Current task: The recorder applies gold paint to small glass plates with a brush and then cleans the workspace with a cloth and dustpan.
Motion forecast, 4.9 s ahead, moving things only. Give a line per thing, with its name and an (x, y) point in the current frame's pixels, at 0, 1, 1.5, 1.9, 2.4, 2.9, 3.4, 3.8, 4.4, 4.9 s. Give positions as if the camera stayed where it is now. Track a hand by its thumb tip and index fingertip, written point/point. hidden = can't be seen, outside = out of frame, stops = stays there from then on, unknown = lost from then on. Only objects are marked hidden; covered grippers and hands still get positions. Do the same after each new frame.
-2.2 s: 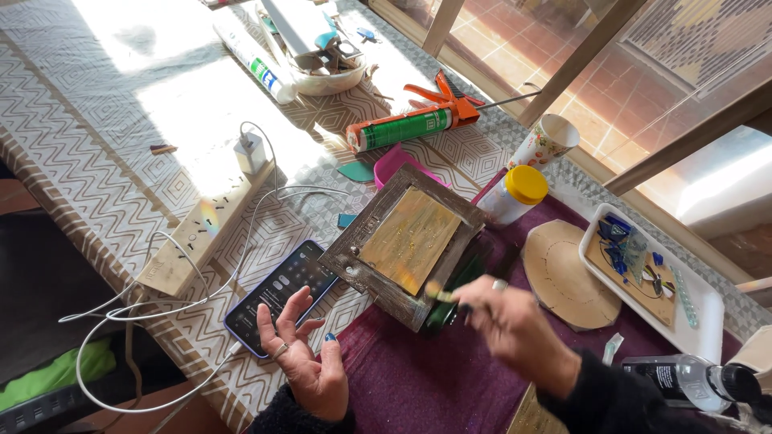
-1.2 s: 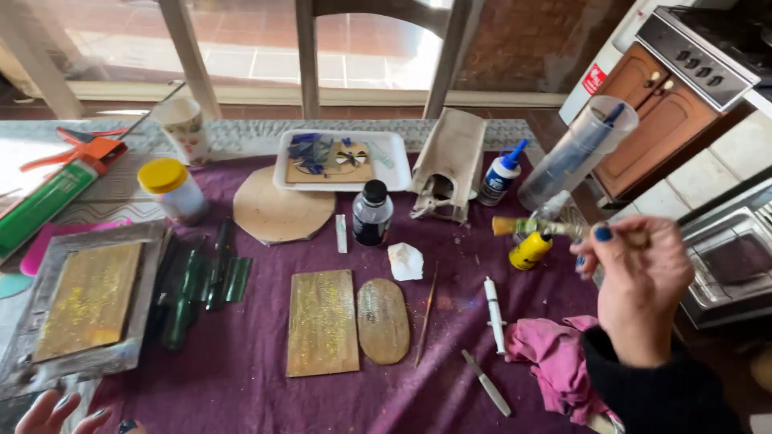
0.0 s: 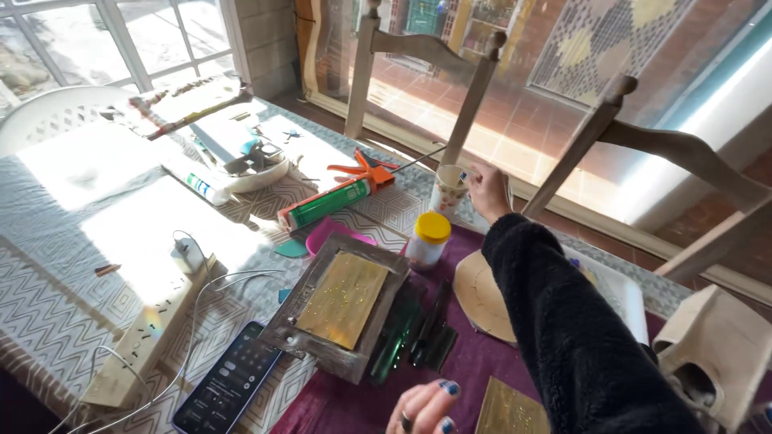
wide paintbrush with gold paint: (464, 177) (456, 162) stops
clear bottle with black cap and label: (622, 378) (622, 378) (622, 378) (622, 378) (627, 386) (743, 421) outside outside stops
wooden birdhouse: (714, 356) (714, 356) (714, 356) (714, 356) (714, 356) (714, 356) (714, 356) (714, 356) (736, 357) (739, 360)
left hand: (445, 422)/(446, 405) outside outside unknown
right hand: (471, 175)/(471, 167) outside outside outside outside outside outside outside (677, 393)/(687, 342) (699, 363)/(697, 345)

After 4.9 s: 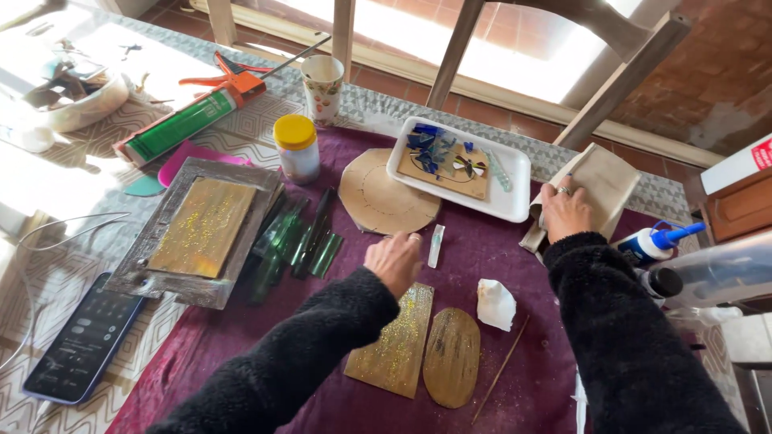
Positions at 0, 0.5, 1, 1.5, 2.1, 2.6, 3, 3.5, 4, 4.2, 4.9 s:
white foam tray with mosaic pieces: (460, 168) (460, 168) (456, 160) (465, 165) (475, 186) (476, 198) stops
round wooden board: (387, 193) (387, 193) (382, 184) (367, 158) (373, 143) (370, 151) stops
small white wrapper strip: (435, 246) (469, 229) (488, 257) stops
left hand: (410, 258)/(404, 245) (461, 234)/(456, 225) (414, 218)/(416, 210) (369, 194)/(368, 193) (371, 189)/(381, 173) (342, 325)/(337, 271) outside/(334, 399) outside/(357, 391) outside/(360, 388) outside/(359, 390) outside/(355, 401)
right hand: (556, 208)/(554, 191) (577, 206)/(575, 189) (466, 206)/(465, 201) (478, 198)/(479, 202) (491, 227)/(491, 229) (496, 279)/(496, 260) (458, 293)/(442, 265) (444, 277)/(430, 246) (438, 275)/(433, 250) (435, 269)/(431, 259) (433, 259)/(401, 293)

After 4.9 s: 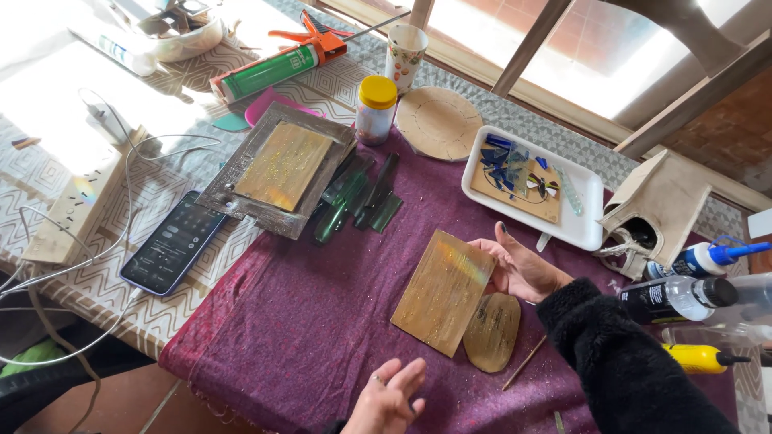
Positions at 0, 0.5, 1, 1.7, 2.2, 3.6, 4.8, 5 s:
white foam tray with mosaic pieces: (533, 187) (533, 187) (533, 187) (533, 187) (533, 187) (549, 194) (548, 171) (548, 171)
rectangular gold-painted plate: (443, 292) (436, 284) (443, 198) (453, 114) (431, 115) stops
small white wrapper strip: (543, 241) (543, 241) (543, 241) (543, 241) (543, 241) (573, 245) (603, 273) (609, 278)
left hand: (398, 393)/(392, 349) (389, 262)/(398, 259) (423, 130)/(435, 157) (457, 72)/(457, 56) (482, 108)/(445, 105) (505, 234)/(501, 236) (517, 247)/(517, 235) (437, 322)/(444, 282)
right hand: (500, 224)/(457, 254) (534, 233)/(454, 249) (543, 126)/(472, 165) (510, 42)/(482, 85) (537, 68)/(531, 81) (578, 259)/(585, 265) (591, 278)/(586, 261) (571, 346)/(558, 323)

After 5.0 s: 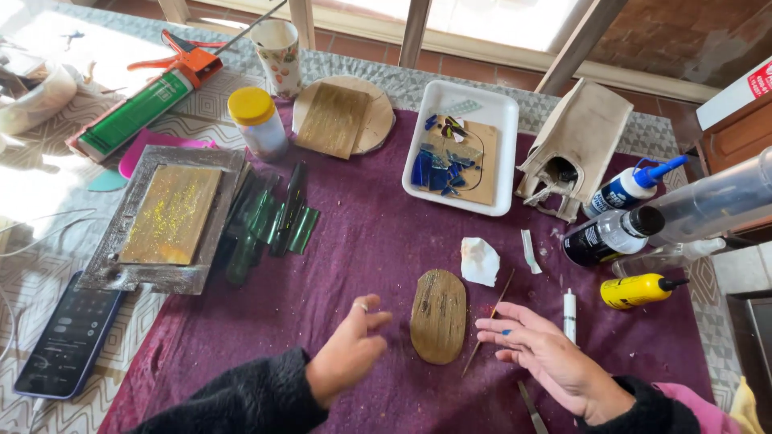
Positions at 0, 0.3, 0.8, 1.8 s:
oval gold-painted plate: (438, 316) (438, 316) (435, 320) (456, 327)
left hand: (378, 336)/(380, 291) (403, 376)/(390, 309) (432, 384)/(397, 309) (440, 380)/(408, 326)
right hand: (507, 325)/(497, 300) (495, 345)/(487, 297) (462, 274)/(448, 236) (480, 277)/(466, 282)

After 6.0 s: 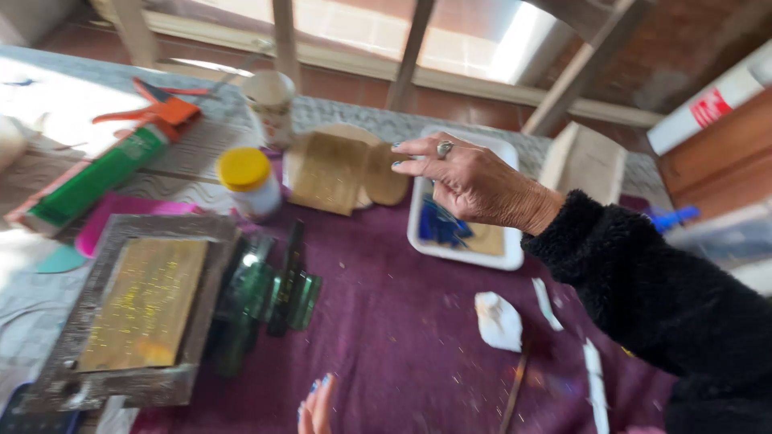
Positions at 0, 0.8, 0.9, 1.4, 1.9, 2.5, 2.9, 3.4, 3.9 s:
white syringe: (595, 383) (595, 383) (595, 383) (595, 383) (595, 383) (595, 383) (603, 382) (654, 380) (688, 413)
thin brown paintbrush: (515, 388) (515, 388) (515, 388) (515, 388) (515, 388) (540, 360) (531, 360) (524, 369) (590, 413)
right hand: (453, 187)/(406, 168) outside outside outside outside outside (615, 432)/(635, 411) outside/(701, 416) outside

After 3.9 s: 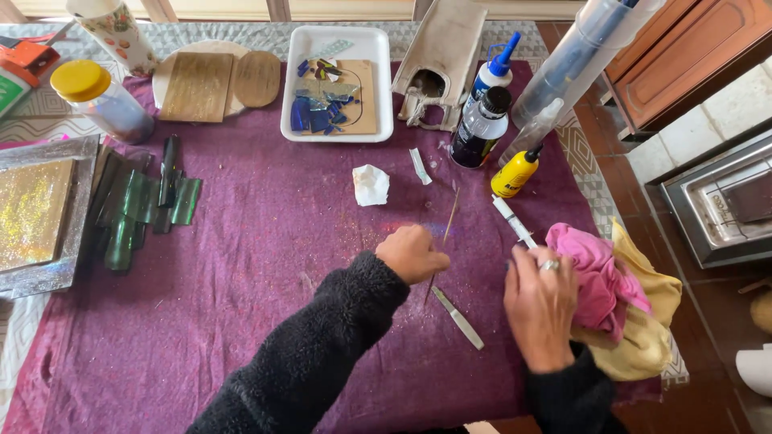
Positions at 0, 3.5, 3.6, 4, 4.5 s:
pink cloth: (594, 277) hidden hidden (314, 234) (111, 175)
white syringe: (514, 223) hidden hidden (474, 232) (474, 232)
pink plastic dustpan: hidden outside outside outside (252, 338)
left hand: (440, 258)/(421, 259) outside outside outside (237, 386)/(178, 350)

